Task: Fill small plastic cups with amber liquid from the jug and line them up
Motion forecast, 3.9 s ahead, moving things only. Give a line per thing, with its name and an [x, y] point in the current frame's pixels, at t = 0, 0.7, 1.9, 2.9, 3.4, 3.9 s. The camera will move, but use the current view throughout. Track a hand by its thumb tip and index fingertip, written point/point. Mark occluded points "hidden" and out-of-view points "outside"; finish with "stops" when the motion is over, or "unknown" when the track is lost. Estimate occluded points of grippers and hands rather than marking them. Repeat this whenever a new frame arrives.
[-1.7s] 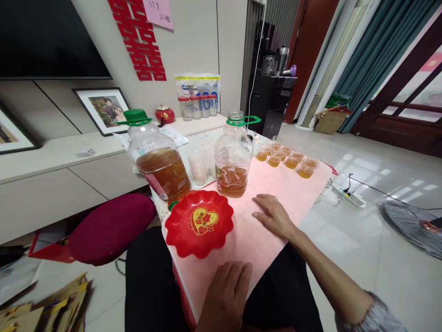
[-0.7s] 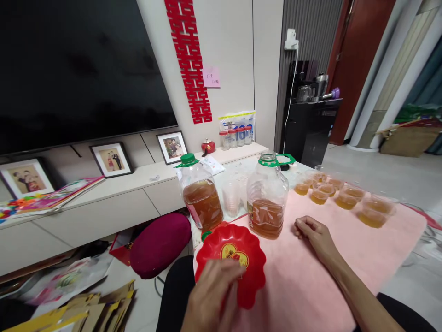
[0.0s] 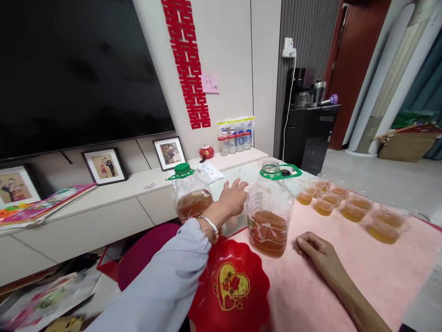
left hand: [240, 205]/[247, 201] [245, 202]/[244, 199] [222, 274]/[230, 261] [281, 299]/[245, 242] [272, 253]/[270, 237] [266, 239]/[246, 224]
right hand: [295, 236]/[299, 247] [294, 237]/[297, 247] [296, 237]/[299, 243] [297, 238]/[295, 224] [289, 246]/[292, 209] [269, 233]/[289, 195]

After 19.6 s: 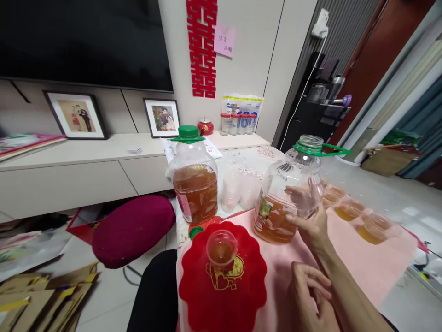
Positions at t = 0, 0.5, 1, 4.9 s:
small clear plastic cup: [222, 251] [222, 251] [220, 251] [339, 218]
left hand: [319, 296]/[322, 287] [325, 318]/[327, 285] [231, 263]/[197, 223] unknown
right hand: [284, 214]/[307, 179] [287, 224]/[304, 187] [362, 219]/[369, 207] [355, 213]/[347, 213]

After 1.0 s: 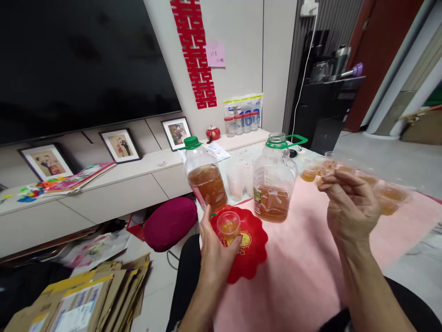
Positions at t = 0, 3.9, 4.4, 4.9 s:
small clear plastic cup: [229, 227] [346, 195] stops
right hand: [330, 184]/[339, 173] [360, 187]/[355, 188] [366, 192]/[356, 193] [337, 193]/[331, 198]

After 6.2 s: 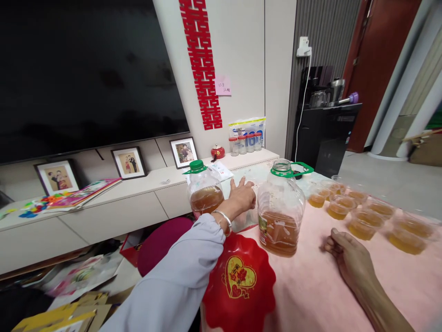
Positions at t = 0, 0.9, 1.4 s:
small clear plastic cup: hidden [244, 174] [231, 253]
left hand: [253, 208]/[253, 203] [243, 180]/[243, 183] [230, 264]/[231, 269]

